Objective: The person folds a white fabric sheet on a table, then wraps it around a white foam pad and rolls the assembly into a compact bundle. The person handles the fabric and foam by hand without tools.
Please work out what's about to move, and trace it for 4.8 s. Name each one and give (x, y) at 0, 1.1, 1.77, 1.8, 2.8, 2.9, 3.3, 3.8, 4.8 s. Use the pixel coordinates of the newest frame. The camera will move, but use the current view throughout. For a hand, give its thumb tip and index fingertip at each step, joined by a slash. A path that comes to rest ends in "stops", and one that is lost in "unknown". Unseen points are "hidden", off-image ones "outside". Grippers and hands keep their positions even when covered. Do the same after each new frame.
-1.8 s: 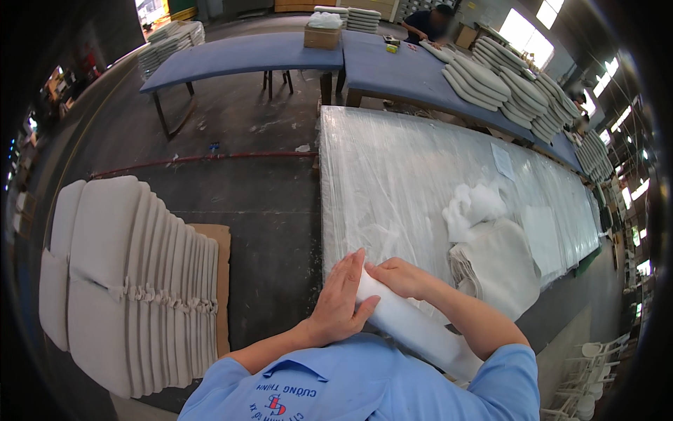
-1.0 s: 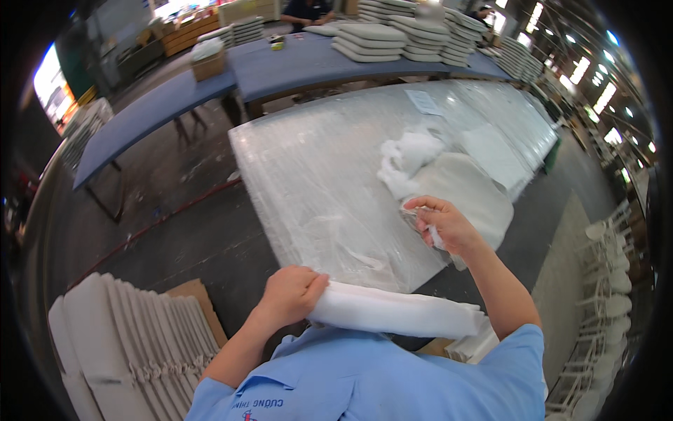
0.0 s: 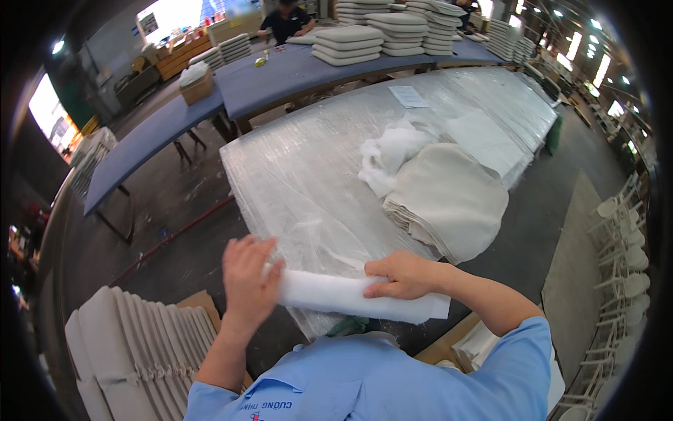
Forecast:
white batting-wrapped foam pad: (352, 297) (344, 288) (354, 282) (353, 283) (351, 277) (348, 277) (348, 277) (346, 278) (331, 291)
left hand: (286, 268)/(279, 245) (376, 284)/(368, 264) (408, 292)/(394, 258) (407, 291)/(394, 258) (422, 285)/(398, 255) (422, 286)/(397, 253) (423, 282)/(396, 244) (384, 256)/(365, 226) (313, 270)/(308, 271)
right hand: (367, 294)/(381, 283) (376, 255)/(376, 262) (385, 269)/(381, 281) (384, 269)/(382, 281) (402, 268)/(408, 275) (401, 267)/(408, 274) (403, 264)/(394, 267) (396, 263)/(394, 269) (329, 275)/(342, 271)

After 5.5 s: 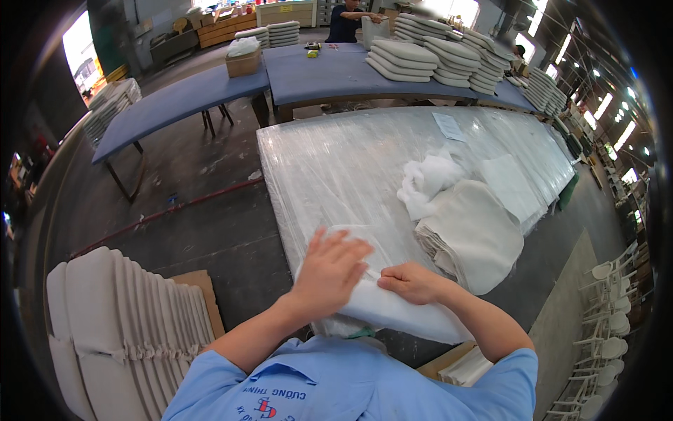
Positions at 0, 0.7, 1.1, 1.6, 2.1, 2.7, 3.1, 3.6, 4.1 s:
white batting-wrapped foam pad: (384, 303) (379, 322) (381, 320) (379, 314) (381, 314) (380, 318) (381, 315) (380, 312) (384, 318)
left hand: (357, 266)/(362, 250) (330, 311)/(306, 262) (332, 303)/(300, 258) (338, 295)/(332, 264) (347, 299)/(343, 274) (347, 284)/(342, 287) (344, 280)/(342, 285) (337, 271)/(334, 236) (347, 282)/(339, 246)
right hand: (378, 283)/(385, 290) (339, 288)/(353, 288) (318, 280)/(324, 285) (329, 267)/(327, 276) (345, 273)/(351, 280) (354, 298)/(363, 293) (351, 284)/(353, 293) (347, 265)/(350, 270) (366, 277)/(371, 278)

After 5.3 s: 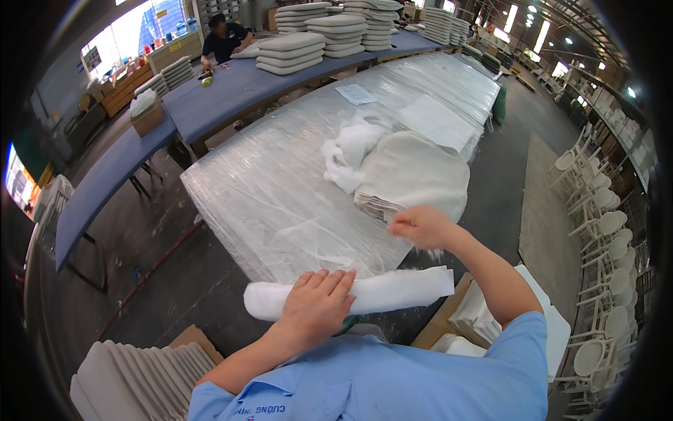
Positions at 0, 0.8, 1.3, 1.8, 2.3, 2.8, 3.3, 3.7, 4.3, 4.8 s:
white batting-wrapped foam pad: (352, 295) (351, 283) (358, 283) (356, 288) (348, 291) (359, 276) (343, 267) (327, 271) (342, 250) (340, 239)
small wad of white batting scraps: (432, 252) hidden hidden hidden hidden (385, 219) (316, 261) (357, 342) hidden hidden
left hand: (349, 300)/(350, 273) (378, 270)/(365, 232) (380, 272)/(366, 233) (403, 271)/(365, 243) (405, 269)/(386, 255) (403, 244)/(380, 214) (325, 265)/(309, 248) (356, 338)/(353, 340) (348, 307)/(347, 307) (367, 308)/(361, 306)
right hand: (391, 232)/(395, 234) (371, 260)/(379, 260) (377, 265)/(378, 274) (367, 257)/(366, 261) (376, 265)/(365, 272) (390, 236)/(363, 207) (388, 251)/(357, 200) (371, 254)/(350, 220) (404, 247)/(385, 203) (411, 239)/(398, 189)

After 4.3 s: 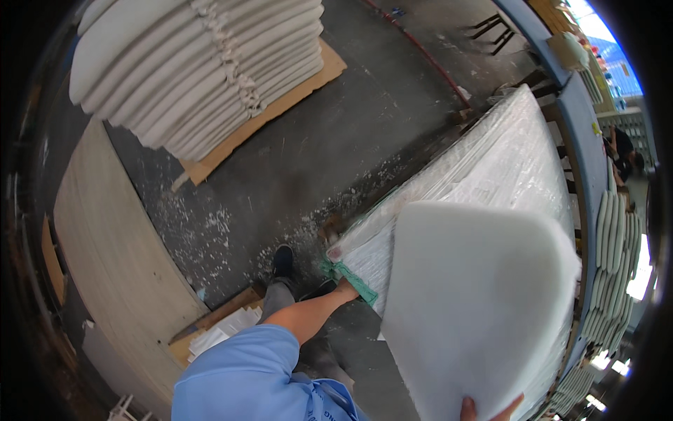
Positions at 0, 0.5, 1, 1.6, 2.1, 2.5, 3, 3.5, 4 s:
white batting-wrapped foam pad: (473, 310) (481, 305) (479, 327) (452, 354) (446, 278) (425, 264) stops
left hand: (370, 276)/(367, 271) (361, 296)/(362, 286) (341, 272)/(345, 268) (438, 251)/(440, 255) (455, 150)/(435, 167) (396, 216)/(390, 205) (376, 186)/(353, 186) (314, 251)/(298, 246) (305, 298)/(288, 289)
right hand: (468, 402)/(520, 382) (469, 404)/(520, 389) (476, 392)/(511, 373) outside/(453, 420) (438, 363)/(451, 346) (393, 328)/(404, 330) (400, 356)/(396, 354) (497, 325)/(496, 326) (495, 314)/(493, 314)

